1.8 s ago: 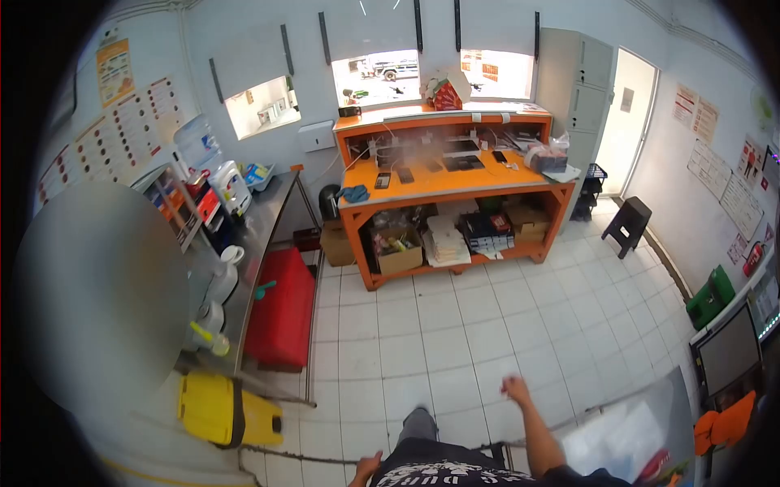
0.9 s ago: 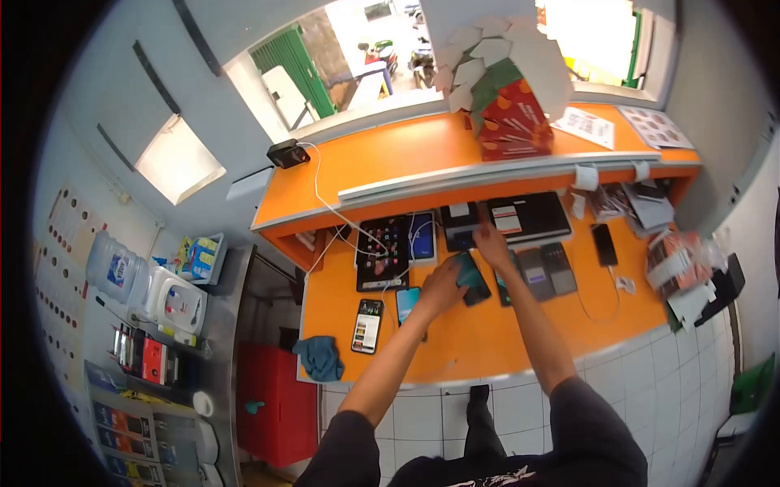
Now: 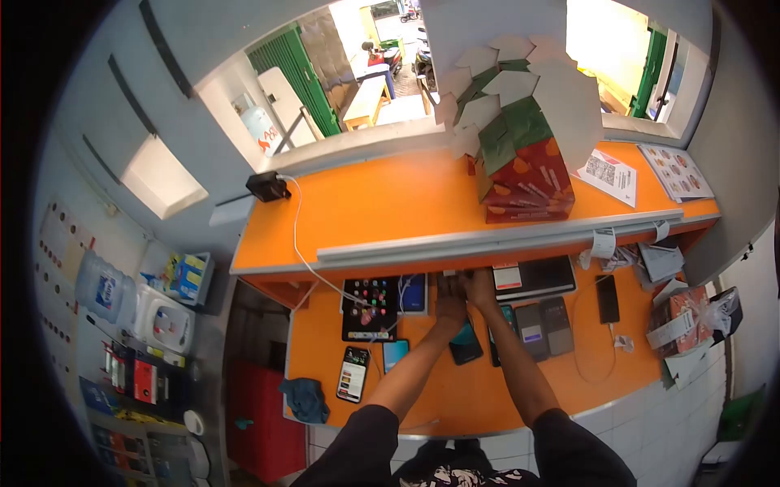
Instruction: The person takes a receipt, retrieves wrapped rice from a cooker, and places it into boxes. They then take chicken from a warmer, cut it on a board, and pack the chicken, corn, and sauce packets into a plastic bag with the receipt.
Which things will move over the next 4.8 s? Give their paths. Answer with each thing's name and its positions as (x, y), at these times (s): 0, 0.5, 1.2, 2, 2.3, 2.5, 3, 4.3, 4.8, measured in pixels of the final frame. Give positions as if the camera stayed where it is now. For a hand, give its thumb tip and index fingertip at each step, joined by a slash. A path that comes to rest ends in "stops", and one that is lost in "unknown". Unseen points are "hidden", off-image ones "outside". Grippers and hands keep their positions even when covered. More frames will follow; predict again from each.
white paper receipt: hidden (527, 379) outside hidden hidden hidden hidden hidden hidden
left hand: (460, 300)/(458, 278) (501, 381)/(500, 373) unknown
right hand: (458, 271)/(463, 263) (528, 394)/(539, 382) outside unknown

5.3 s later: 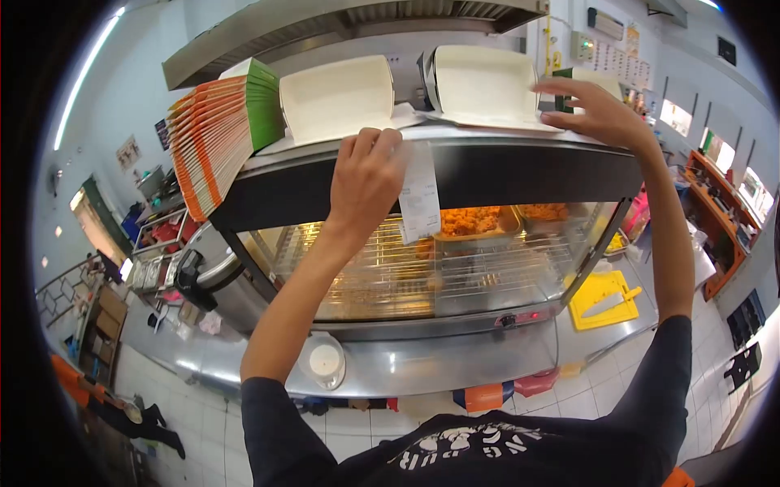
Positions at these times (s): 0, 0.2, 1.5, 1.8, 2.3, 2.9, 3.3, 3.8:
cardboard takeaway box: (485, 88) (485, 88) (546, 300) (420, 367) (384, 346) (381, 354) stops
cardboard takeaway box: hidden hidden (470, 83) (470, 83) (470, 83) (598, 179) (535, 320) (472, 343)
left hand: (407, 157)/(403, 152) (407, 152)/(402, 146) (489, 317)/(489, 304) (394, 384)/(420, 381) (380, 368)/(396, 374) (563, 247)/(484, 160) (486, 322)/(490, 307) (442, 378)/(443, 381)
right hand: (547, 119)/(541, 89) (511, 127)/(502, 114) (588, 266)/(575, 266) (417, 334)/(416, 330) (485, 131)/(479, 82) (670, 199)/(682, 156) (575, 281)/(572, 271) (476, 320)/(475, 315)

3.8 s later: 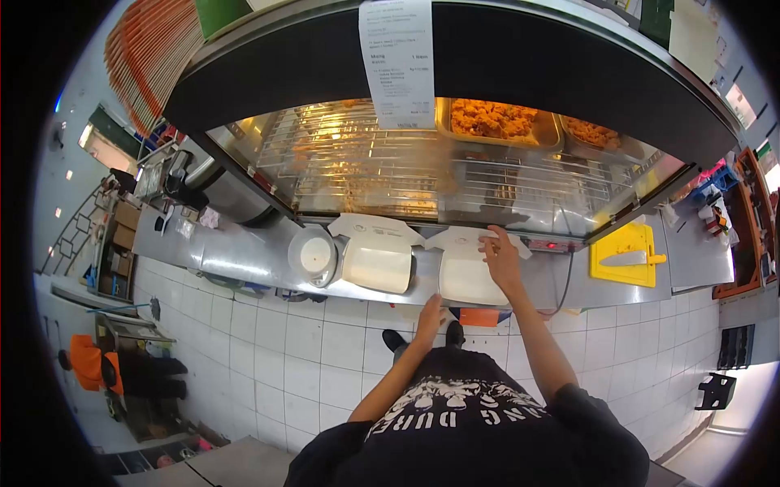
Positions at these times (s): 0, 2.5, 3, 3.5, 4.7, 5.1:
rice cooker lid: (183, 174) hidden hidden (187, 81) (175, 96) (183, 150)
paper-wrapped rice ball: hidden hidden hidden (255, 133) (241, 158) (289, 308)
paper-wrapped rice ball: hidden hidden hidden (192, 140) (171, 159) (214, 263)

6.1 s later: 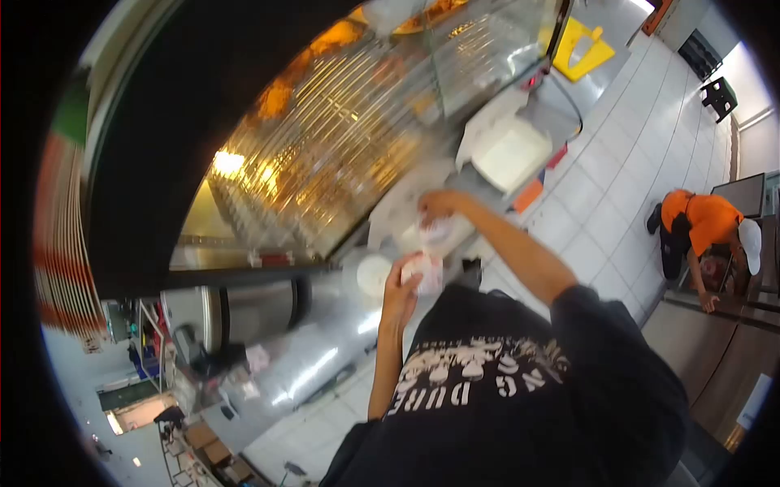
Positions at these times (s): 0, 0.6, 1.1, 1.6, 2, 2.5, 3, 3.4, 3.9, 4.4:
cardboard takeaway box: (420, 217) (420, 217) (430, 214) (438, 205) (445, 205) (570, 183) (641, 71) (641, 32) (619, 6) (619, 6)
cardboard takeaway box: (505, 145) (505, 145) (511, 132) (505, 141) (501, 141) (609, 135) (635, 25) (606, 3) outside outside
paper-wrapped rice ball: (435, 228) (411, 248) (411, 248) (411, 248) (423, 236) (524, 237) (616, 98) (632, 51) (614, 17) (614, 17)
paper-wrapped rice ball: (422, 274) (509, 154) (519, 137) (519, 137) (515, 140) (612, 140) (640, 39) (611, 16) outside outside
left hand: (422, 276)/(417, 253) (427, 233)/(403, 230) (425, 226)/(418, 240) (435, 219)/(429, 232) (433, 227)/(426, 236) (550, 194)/(535, 200) (618, 62)/(611, 69) (622, 29)/(616, 33) (595, 5)/(587, 8) outside
right hand: (421, 227)/(425, 216) (502, 145)/(500, 137) (543, 132)/(541, 127) (528, 133)/(529, 136) (522, 128)/(520, 114) (625, 130)/(618, 122) (649, 42)/(649, 37) (621, 8)/(619, 8) (626, 11)/(624, 13) outside

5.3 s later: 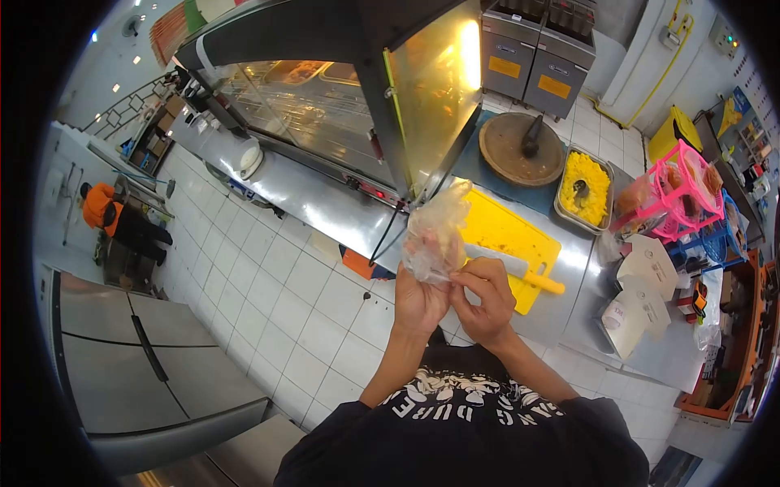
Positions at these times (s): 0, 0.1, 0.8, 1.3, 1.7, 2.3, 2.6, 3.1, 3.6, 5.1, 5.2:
sliding glass warmer door: (262, 97) (262, 97) (262, 97) (262, 97) (262, 97) (274, 94) (280, 98) (296, 117) (296, 117) hidden hidden
fried chicken piece: hidden hidden hidden hidden hidden hidden hidden hidden (271, 44) (425, 248) (450, 233)
fried chicken piece: hidden hidden hidden hidden hidden hidden hidden hidden hidden (445, 241) (466, 229)
left hand: (398, 249)/(415, 222) (383, 241)/(404, 212) (307, 235)/(334, 203) (223, 206)/(237, 189) (239, 144)/(234, 144) (223, 93)/(217, 100) (220, 95)/(224, 96) (283, 46)/(287, 40) (273, 49)/(276, 41) (428, 244)/(433, 234) (454, 230)/(455, 223)
right hand: (453, 281)/(456, 275) (436, 286)/(434, 279) (333, 279)/(325, 271) (275, 247)/(268, 230) (261, 178)/(258, 173) (269, 177)/(267, 179) (260, 170)/(258, 170) (261, 166)/(259, 167) (260, 141)/(258, 139) (537, 279)/(544, 262) (535, 286)/(540, 272)

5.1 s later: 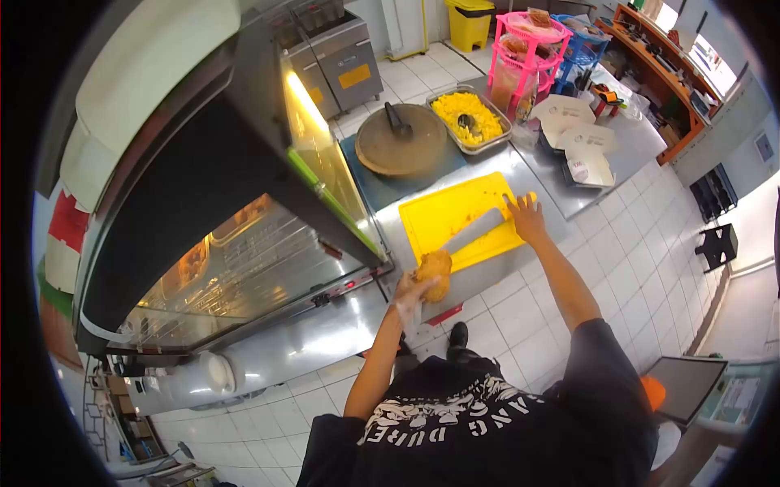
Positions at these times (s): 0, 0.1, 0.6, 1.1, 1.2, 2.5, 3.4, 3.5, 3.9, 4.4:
yellow-handled knife: (485, 225) (488, 226) (511, 253) (510, 216) (524, 178) (501, 194) (480, 222) (477, 225) (481, 231) (480, 237)
fried chicken piece: (434, 285) (435, 255) (401, 146) (403, 143) (403, 144) (456, 215) (454, 222) stops
fried chicken piece: (436, 264) (437, 239) (391, 137) (389, 147) (391, 155) stops
left hand: (437, 279)/(427, 269) (439, 249)/(429, 244) (406, 141)/(386, 144) (418, 156)/(393, 150) (414, 150)/(390, 145) (469, 223)/(441, 214) (449, 187)/(443, 178) (449, 192)/(444, 183) (448, 195)/(438, 183) (450, 197)/(442, 188)
right hand: (519, 212)/(511, 197) (522, 218)/(515, 206) (545, 269)/(548, 262) (547, 217)/(552, 215) (553, 194)/(558, 194) (544, 200)/(548, 198) (507, 220)/(514, 214) (508, 224)/(515, 217) (505, 229)/(513, 222) (509, 237)/(515, 230)

